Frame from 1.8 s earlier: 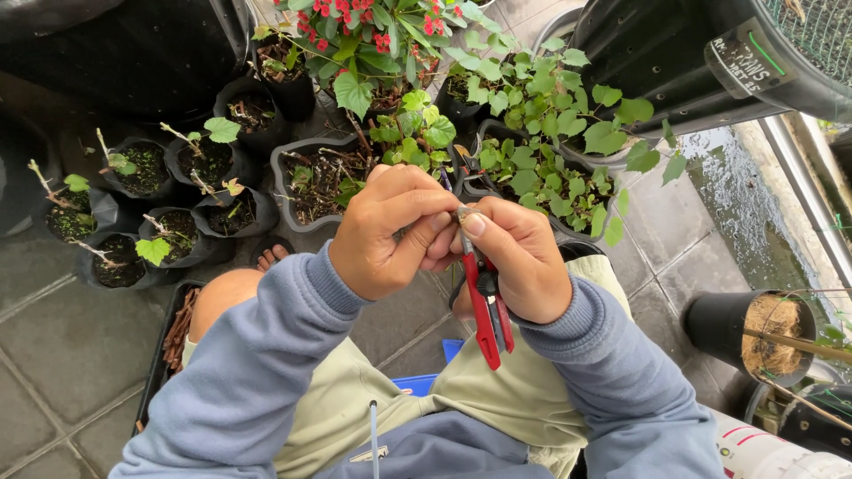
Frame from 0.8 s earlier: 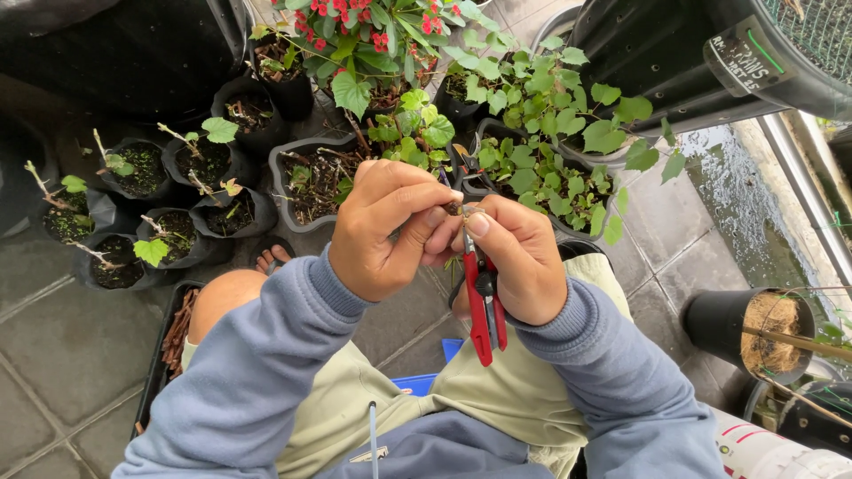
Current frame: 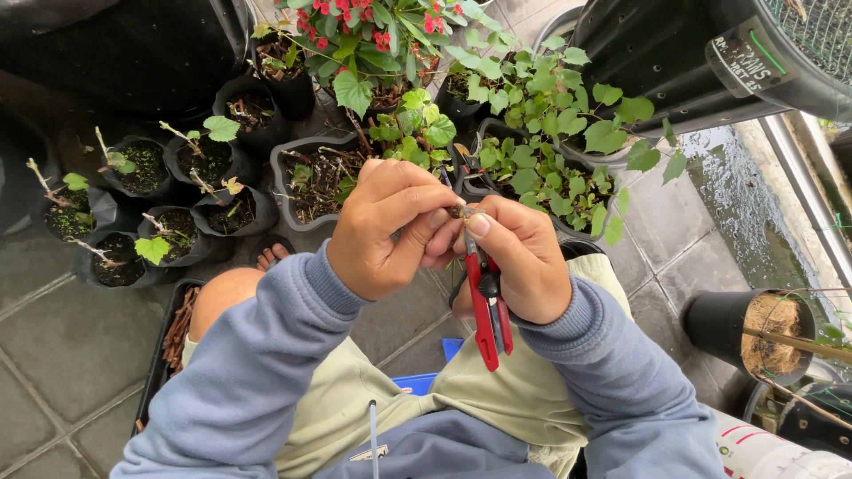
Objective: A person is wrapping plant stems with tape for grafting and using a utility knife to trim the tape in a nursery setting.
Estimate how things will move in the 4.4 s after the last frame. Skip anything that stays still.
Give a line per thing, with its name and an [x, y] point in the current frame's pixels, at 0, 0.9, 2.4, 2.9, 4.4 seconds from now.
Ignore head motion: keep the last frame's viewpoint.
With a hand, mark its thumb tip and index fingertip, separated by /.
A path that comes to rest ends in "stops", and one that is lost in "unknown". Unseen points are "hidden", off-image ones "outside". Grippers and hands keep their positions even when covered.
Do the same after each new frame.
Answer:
red utility knife: [486, 290] [488, 292] [483, 271] [489, 257] [475, 240]
short brown stem cutting: [455, 210] [455, 213] [453, 209] [450, 199] [385, 175]
left hand: [444, 208]/[459, 203] [444, 208]/[458, 210] [441, 207]/[460, 195] [432, 198]/[448, 183] [434, 186]/[426, 147]
right hand: [459, 227]/[450, 260] [456, 224]/[450, 260] [485, 207]/[462, 238] [493, 199]/[471, 224] [440, 225]/[459, 146]

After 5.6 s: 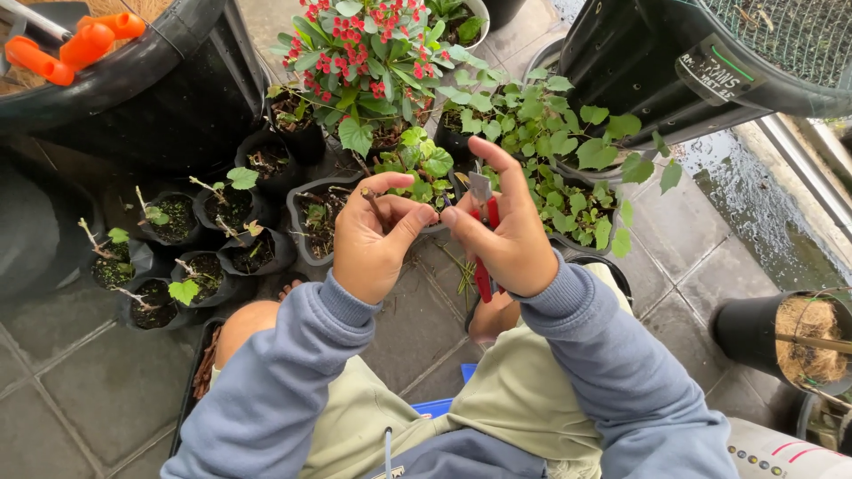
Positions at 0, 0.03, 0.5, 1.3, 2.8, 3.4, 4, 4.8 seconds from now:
red utility knife: [487, 233] [488, 229] [487, 233] [488, 232] [505, 210] [491, 218] stops
short brown stem cutting: [377, 210] [377, 211] [420, 238] [370, 207] [454, 201] [432, 211] [428, 215] [438, 224]
left hand: [432, 208]/[414, 182] [434, 210]/[415, 184] [447, 223]/[443, 198] [431, 206]/[410, 186] [418, 236]/[447, 244] [426, 206]/[428, 199] [416, 203]/[422, 207] [423, 210]/[430, 197]
right hand: [447, 221]/[473, 143] [449, 219]/[476, 142] [439, 237]/[476, 146] [450, 218]/[468, 149] [460, 203]/[498, 134] [442, 223]/[476, 150] [438, 228]/[465, 156] [445, 220]/[472, 148]

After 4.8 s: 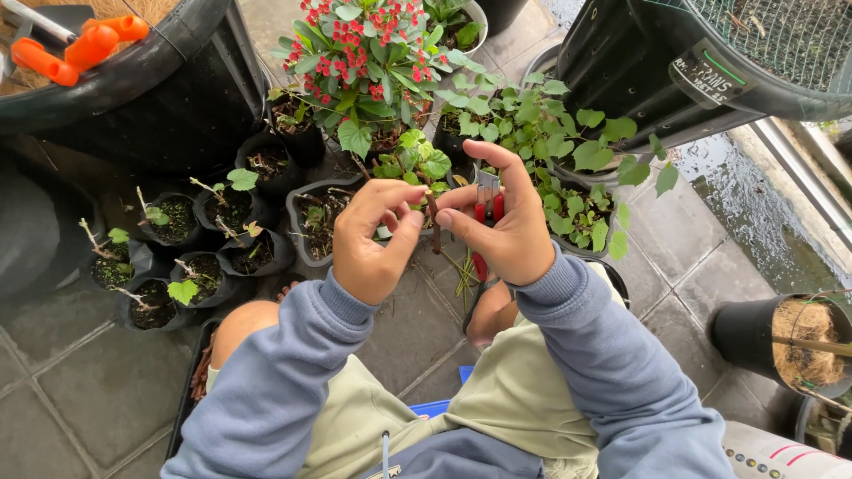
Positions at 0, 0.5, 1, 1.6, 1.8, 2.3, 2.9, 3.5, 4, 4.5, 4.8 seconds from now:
red utility knife: [487, 218] [489, 219] [483, 221] [471, 260] [472, 270] [478, 291] stops
short brown stem cutting: [434, 221] [438, 226] [438, 224] [415, 208] [421, 210] [434, 231] [437, 235] stops
left hand: [420, 207]/[426, 194] [403, 192]/[409, 245] [425, 210]/[440, 200] [400, 208]/[431, 205] [402, 212]/[434, 209] [412, 225]/[436, 232] [420, 230]/[440, 233] [420, 232]/[439, 237] [424, 234]/[440, 236] stops
right hand: [441, 217]/[468, 146] [444, 219]/[472, 143] [443, 216]/[464, 149] [458, 222]/[437, 226] [458, 226]/[445, 229] [448, 232]/[449, 254] [446, 234]/[447, 256] [444, 236]/[445, 258] [445, 237]/[447, 258] [439, 238]/[439, 259] [437, 238]/[440, 262]

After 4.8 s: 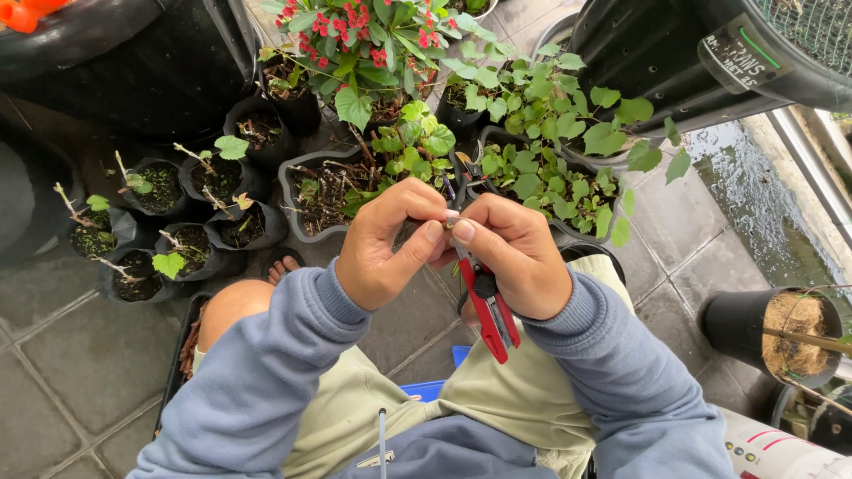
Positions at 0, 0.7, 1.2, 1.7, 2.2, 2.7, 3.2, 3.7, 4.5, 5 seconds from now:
right hand: [446, 227]/[446, 252] [449, 225]/[450, 251] [461, 226]/[464, 247] [455, 228]/[456, 249] [454, 232]/[454, 254] [454, 227]/[458, 253] [446, 227]/[447, 253] [455, 225]/[452, 247] [460, 217]/[457, 238] [449, 228]/[449, 251]

